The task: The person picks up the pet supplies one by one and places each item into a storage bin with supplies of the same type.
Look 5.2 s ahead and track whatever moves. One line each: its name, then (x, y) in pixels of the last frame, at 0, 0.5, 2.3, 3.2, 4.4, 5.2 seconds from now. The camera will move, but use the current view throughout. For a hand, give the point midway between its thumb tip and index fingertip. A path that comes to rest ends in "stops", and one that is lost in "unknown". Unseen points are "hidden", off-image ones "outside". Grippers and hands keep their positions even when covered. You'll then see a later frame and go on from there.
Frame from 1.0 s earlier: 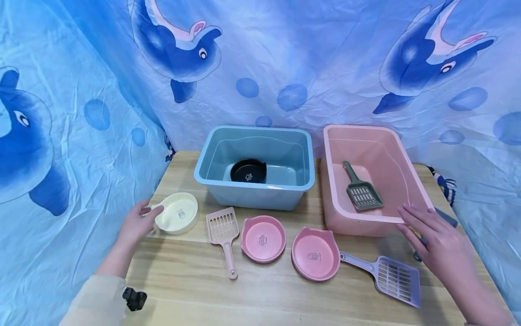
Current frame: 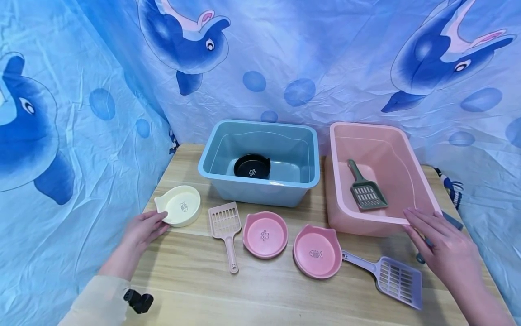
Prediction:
cream cat-ear bowl: (179, 206) (180, 205) (180, 205) (169, 196) (201, 152) (264, 151)
left hand: (157, 215) (158, 215) (154, 214) (138, 198) (181, 130) (254, 129)

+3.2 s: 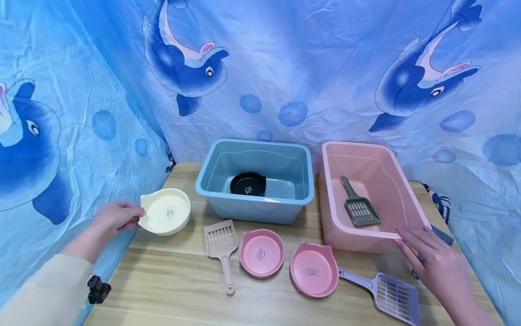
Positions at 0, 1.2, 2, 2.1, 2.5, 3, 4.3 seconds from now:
cream cat-ear bowl: (166, 212) (200, 167) (260, 166) (264, 168) (275, 179) (281, 184) (281, 189)
left hand: (135, 214) (181, 146) (250, 145) (255, 150) (267, 162) (273, 169) (273, 176)

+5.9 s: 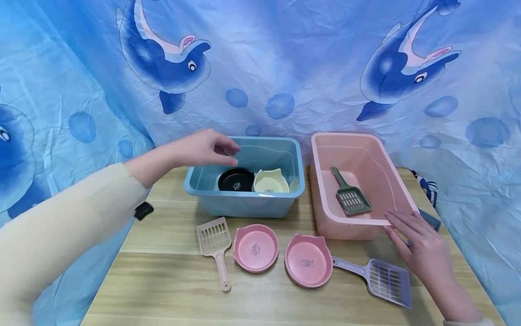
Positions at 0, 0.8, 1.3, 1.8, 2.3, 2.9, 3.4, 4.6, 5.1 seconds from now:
pink cat-ear bowl: (256, 248) (256, 248) (256, 248) (256, 248) (256, 248) (257, 248) (256, 249) (238, 245) (232, 208)
left hand: (233, 159) (202, 220) (222, 233) (233, 237) (234, 241) (233, 241) (233, 240) (225, 227) (223, 186)

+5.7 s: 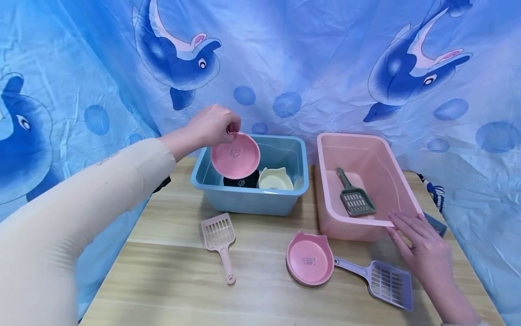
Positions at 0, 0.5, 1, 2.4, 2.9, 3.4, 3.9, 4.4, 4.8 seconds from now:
pink cat-ear bowl: (235, 156) (238, 166) (235, 171) stops
left hand: (228, 135) (235, 150) (235, 156) (243, 157) (240, 171) (248, 218) (271, 235) (284, 247) (288, 250)

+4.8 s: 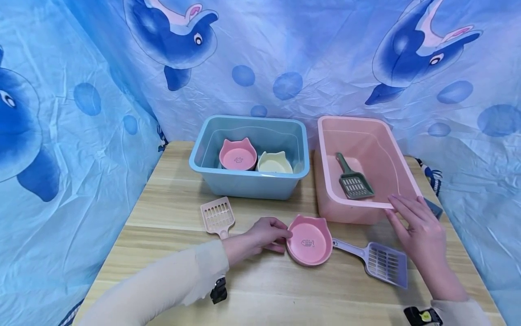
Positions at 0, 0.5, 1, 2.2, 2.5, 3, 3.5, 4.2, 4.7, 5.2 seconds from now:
pink cat-ear bowl: (309, 241) (309, 241) (304, 246) (275, 237) (268, 218) (267, 166) (271, 148) (275, 160) stops
left hand: (287, 235) (287, 237) (282, 237) (274, 214) (265, 194) (264, 141) (266, 128) (268, 144) (268, 145) (269, 139)

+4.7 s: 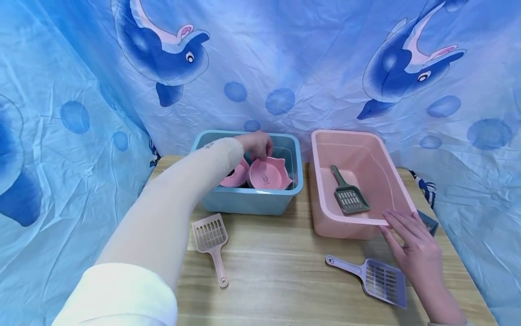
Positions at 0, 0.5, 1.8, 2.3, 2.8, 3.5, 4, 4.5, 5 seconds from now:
left hand: (261, 159) (262, 153) (169, 179) (171, 212) (179, 234) (190, 240) stops

